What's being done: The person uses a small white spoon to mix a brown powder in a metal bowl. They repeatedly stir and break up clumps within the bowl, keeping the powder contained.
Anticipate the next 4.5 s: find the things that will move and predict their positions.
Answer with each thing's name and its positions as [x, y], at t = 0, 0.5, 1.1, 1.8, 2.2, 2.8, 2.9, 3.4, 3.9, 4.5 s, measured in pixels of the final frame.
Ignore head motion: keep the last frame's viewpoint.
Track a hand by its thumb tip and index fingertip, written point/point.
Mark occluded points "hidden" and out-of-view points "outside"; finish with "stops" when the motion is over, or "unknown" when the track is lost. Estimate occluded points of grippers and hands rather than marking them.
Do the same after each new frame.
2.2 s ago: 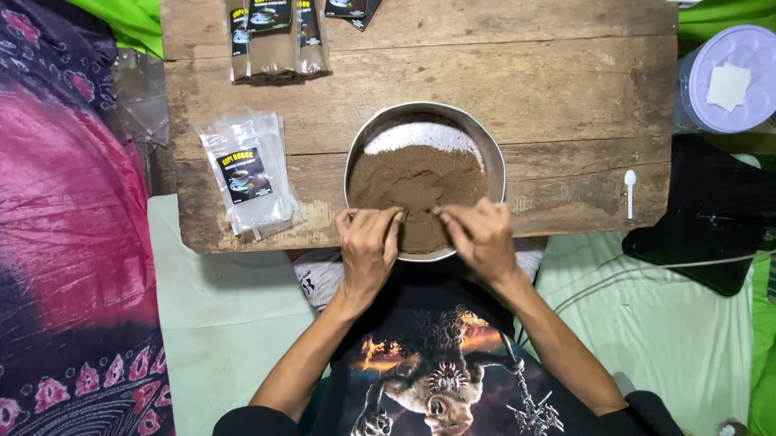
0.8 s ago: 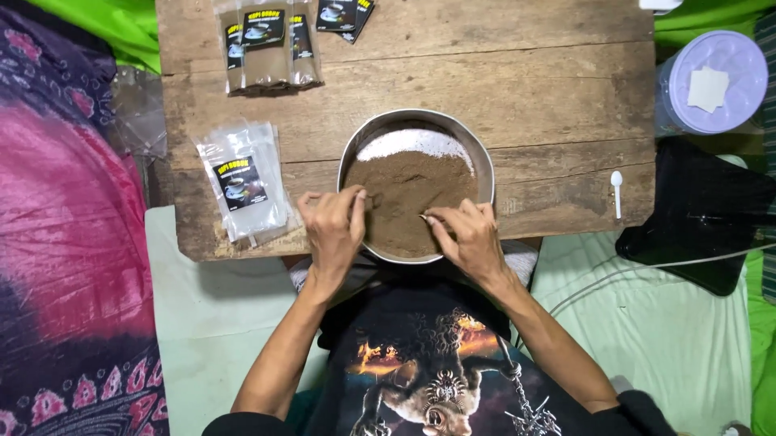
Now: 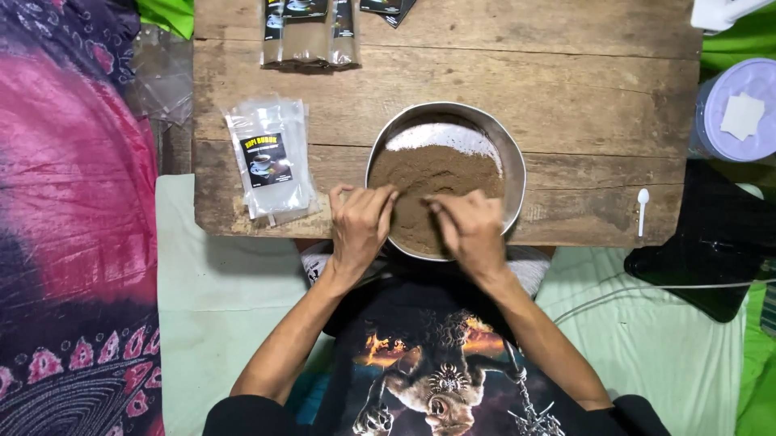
small white spoon: [429, 201] [470, 186] [483, 194] [443, 199] [435, 183] [419, 189] [426, 173] [429, 206] [459, 196] [472, 200]
small powder-coated spoon: [399, 193] [431, 205] [445, 203] [407, 204] [397, 195] [391, 186] [400, 189] [406, 197] [426, 204] [434, 209]
left hand: [393, 195]/[395, 190] [425, 207]/[426, 203] [441, 207]/[443, 201] [401, 208]/[404, 204] [390, 197]/[391, 193] [386, 187]/[387, 181] [394, 194]/[395, 190] [399, 199]/[400, 195] [417, 207]/[417, 203] [432, 209]/[431, 208]
right hand: [438, 208]/[433, 201] [479, 194]/[476, 187] [490, 204]/[488, 198] [456, 200]/[454, 195] [446, 185]/[444, 179] [430, 191]/[428, 186] [437, 177]/[433, 171] [439, 214]/[436, 208] [466, 200]/[467, 196] [481, 205]/[480, 199]

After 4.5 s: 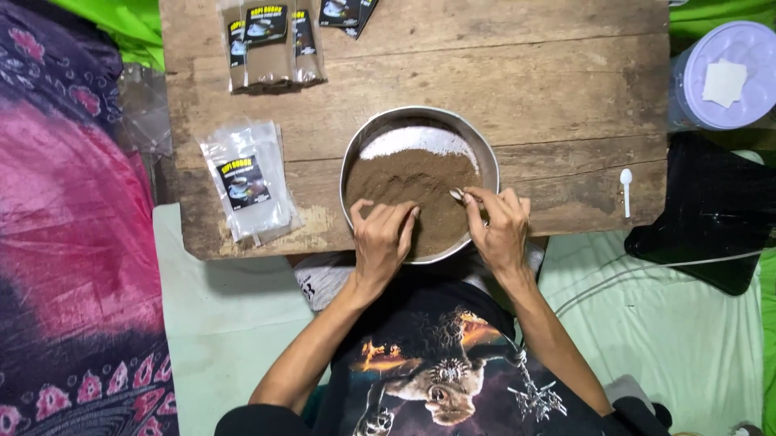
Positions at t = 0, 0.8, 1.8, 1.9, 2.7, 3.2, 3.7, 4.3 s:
small white spoon: [458, 195] [433, 216] [409, 198] [414, 183] [420, 209] [442, 198] [424, 208] [405, 205]
small powder-coated spoon: [418, 208] [404, 200] [381, 199] [380, 204] [398, 198] [402, 207] [393, 198] [379, 198]
left hand: [416, 209]/[416, 207] [392, 205]/[394, 199] [373, 203]/[374, 200] [374, 207]/[375, 203] [387, 205]/[388, 201] [395, 214]/[395, 209] [387, 202]/[387, 198] [371, 204]/[373, 199]
right hand: [468, 199]/[466, 193] [440, 222]/[438, 218] [414, 203]/[413, 198] [426, 188]/[421, 181] [429, 214]/[427, 210] [449, 203]/[447, 197] [433, 211]/[431, 207] [412, 212]/[407, 207]

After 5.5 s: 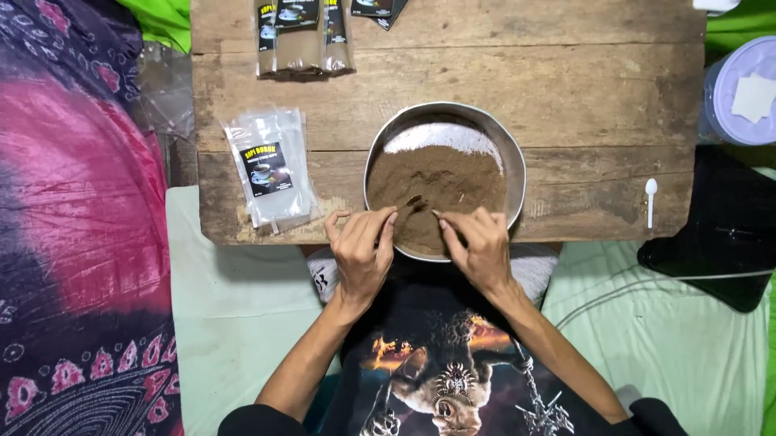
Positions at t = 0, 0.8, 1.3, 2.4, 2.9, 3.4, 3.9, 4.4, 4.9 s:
small white spoon: [436, 214] [459, 189] [447, 188] [433, 217] [448, 216] [431, 205] [423, 192] [440, 196] [438, 219]
small powder-coated spoon: [409, 205] [425, 204] [425, 184] [404, 208] [408, 201] [396, 201] [394, 193] [400, 204] [413, 200]
left hand: [394, 214]/[396, 208] [419, 207]/[419, 203] [415, 190]/[418, 186] [395, 214]/[396, 211] [390, 212]/[393, 206] [387, 207]/[389, 202] [381, 204]/[383, 200] [390, 208]/[391, 205] [398, 210]/[401, 205]
right hand: [445, 223]/[443, 218] [473, 197]/[470, 191] [453, 197]/[450, 196] [448, 220]/[446, 215] [458, 219]/[454, 214] [443, 208]/[440, 202] [428, 199]/[426, 195] [450, 206]/[445, 200] [446, 225]/[444, 220]

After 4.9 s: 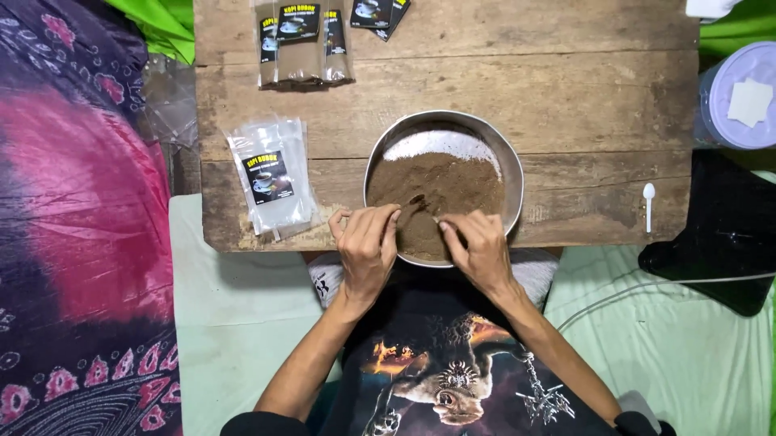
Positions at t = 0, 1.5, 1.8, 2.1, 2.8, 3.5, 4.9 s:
small white spoon: [438, 220] [463, 208] [475, 195] [480, 189] [474, 197] [442, 218] [446, 214]
small powder-coated spoon: [411, 202] [433, 209] [439, 195] [451, 196] [452, 191] [426, 203] [403, 219]
left hand: [397, 212]/[400, 207] [422, 209]/[423, 208] [428, 199]/[430, 195] [439, 199]/[440, 196] [441, 196]/[443, 193] [420, 204]/[421, 201] [399, 223]/[399, 220]
right hand: [445, 227]/[443, 222] [471, 208]/[469, 203] [482, 200]/[482, 199] [486, 199]/[483, 194] [479, 215]/[477, 210] [451, 230]/[447, 224] [445, 216]/[442, 214]

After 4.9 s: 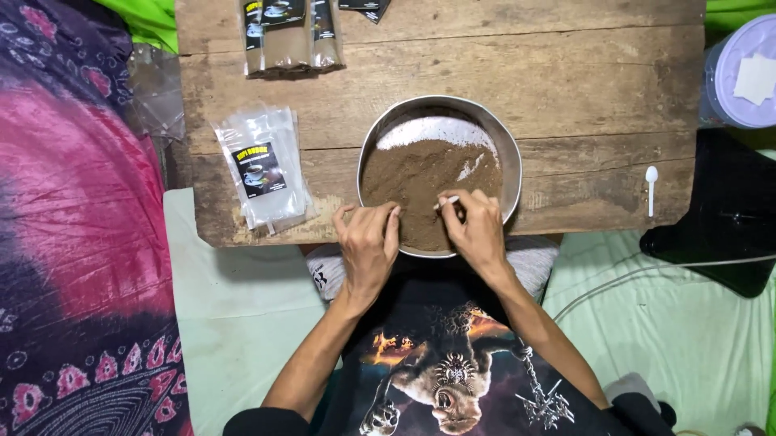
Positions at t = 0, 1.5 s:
small white spoon: [446, 201] [414, 235]
left hand: [397, 211]/[398, 208] [383, 203]/[386, 194]
right hand: [445, 203]/[442, 201] [421, 241]/[423, 236]

